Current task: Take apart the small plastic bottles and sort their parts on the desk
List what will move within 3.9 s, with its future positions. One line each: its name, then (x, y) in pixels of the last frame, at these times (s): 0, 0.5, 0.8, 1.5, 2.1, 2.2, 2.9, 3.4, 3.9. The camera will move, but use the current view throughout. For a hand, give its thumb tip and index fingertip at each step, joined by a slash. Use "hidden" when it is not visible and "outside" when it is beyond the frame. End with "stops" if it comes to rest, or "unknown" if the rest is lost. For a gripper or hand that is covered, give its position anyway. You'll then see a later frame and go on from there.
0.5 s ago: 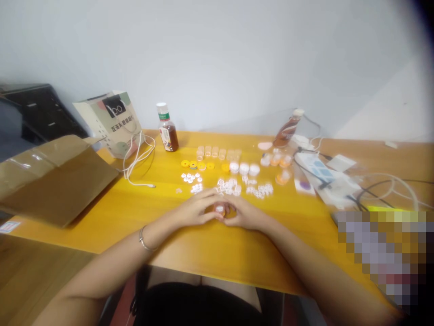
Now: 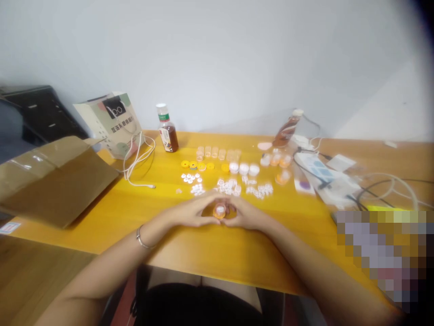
clear plastic cap: (220, 211) (219, 210) (220, 212) (207, 172) (207, 165) (207, 164) (208, 156) stops
white plastic stopper insert: (220, 209) (219, 210) (220, 211) (219, 211) (219, 210) (220, 210) (221, 210) (220, 213) (201, 189)
left hand: (221, 223)/(229, 204) (224, 220)/(222, 208) (222, 218)/(230, 210) (209, 175)/(211, 166) (209, 158)/(211, 154) (209, 157)/(211, 153) (222, 220)/(225, 210) (220, 217)/(220, 213) (207, 193)/(209, 192)

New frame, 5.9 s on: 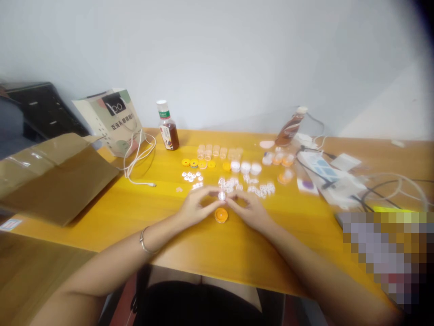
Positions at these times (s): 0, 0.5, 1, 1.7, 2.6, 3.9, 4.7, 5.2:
white plastic stopper insert: (222, 196) (224, 199) (225, 202) (224, 192) (236, 186) (219, 187) (222, 197) (223, 196)
left hand: (222, 203)/(224, 193) (220, 203)/(226, 196) (220, 204)/(225, 197) (220, 197)/(223, 189) (215, 187)/(216, 181) (216, 191)/(214, 197) (219, 199)/(219, 208) (220, 195)/(218, 207)
right hand: (226, 199)/(226, 206) (227, 198)/(221, 201) (228, 200)/(220, 202) (231, 192)/(227, 197) (236, 184)/(232, 186) (219, 188)/(219, 189) (223, 192)/(226, 201) (226, 188)/(226, 198)

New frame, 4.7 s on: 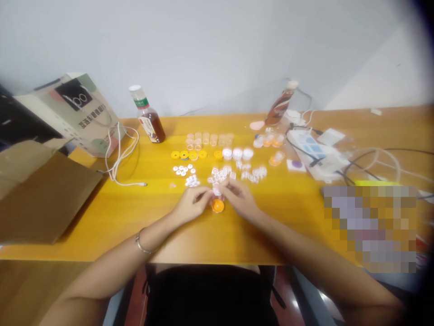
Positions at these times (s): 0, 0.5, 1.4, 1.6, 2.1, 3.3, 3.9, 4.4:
white plastic stopper insert: (217, 191) (218, 190) (217, 187) (216, 188) (216, 187) (222, 177) hidden hidden
left hand: (214, 193)/(215, 201) (215, 190)/(214, 201) (213, 194)/(217, 181) (211, 192)/(215, 183) (209, 189)/(213, 182) (212, 192)/(213, 185) stops
right hand: (218, 187)/(221, 195) (220, 182)/(221, 192) (216, 192)/(215, 186) (215, 192)/(214, 187) (217, 190)/(214, 185) (222, 183)/(220, 171) (241, 165)/(240, 167) (251, 166)/(252, 170)

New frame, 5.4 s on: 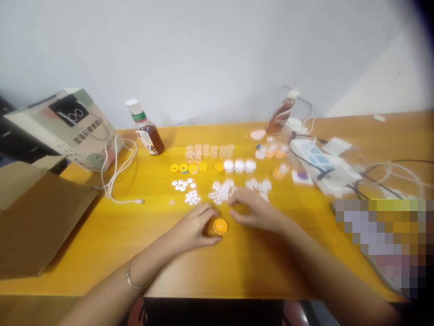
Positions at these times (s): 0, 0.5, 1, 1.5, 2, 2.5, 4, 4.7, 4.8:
orange plastic disc: (220, 225) (221, 223) (223, 176) (220, 166) stops
small white-topped bottle body: (220, 229) (221, 227) (219, 225) (219, 225) (219, 224) (220, 222) stops
left hand: (219, 239)/(221, 220) (219, 234)/(218, 222) (217, 233)/(219, 221) (217, 233)/(220, 220) (218, 232)/(220, 220) (217, 229)/(219, 219) (215, 222)/(214, 223) (195, 202)/(194, 206) (196, 204)/(196, 207)
right hand: (233, 210)/(231, 208) (228, 232)/(223, 223) (224, 181)/(225, 172) (220, 168)/(220, 162) (225, 183)/(224, 182) (222, 229)/(222, 217) (224, 223)/(225, 221) stops

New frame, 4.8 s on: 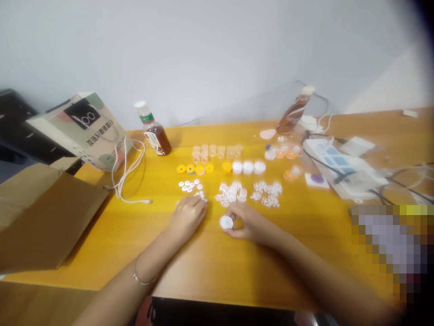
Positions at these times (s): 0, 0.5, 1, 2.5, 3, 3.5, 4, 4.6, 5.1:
left hand: (203, 206)/(203, 209) (221, 219)/(224, 218) (227, 223)/(230, 221) (200, 198)/(200, 198) (215, 216)/(216, 213) (223, 223)/(222, 222) (222, 223)/(220, 224) (224, 219)/(223, 218) (206, 204)/(204, 205)

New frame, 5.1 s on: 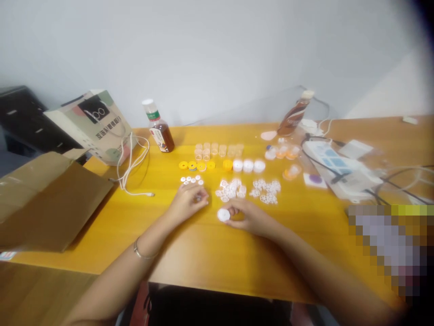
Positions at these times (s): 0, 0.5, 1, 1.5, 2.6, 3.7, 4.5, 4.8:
small white-topped bottle body: (224, 215) (223, 215) (223, 214) (224, 214) (211, 162) stops
small orange bottle with clear cap: (292, 173) (292, 173) (292, 173) (292, 173) (292, 173) (293, 172) (241, 198) (228, 213)
left hand: (207, 197)/(205, 199) (178, 190)/(179, 192) (177, 199)/(177, 201) unknown
right hand: (227, 221)/(224, 216) (227, 220)/(226, 216) (227, 220)/(225, 216) (227, 219)/(225, 214) (241, 198)/(239, 200) (290, 170)/(293, 162) (240, 200)/(238, 186) (226, 220)/(220, 204)

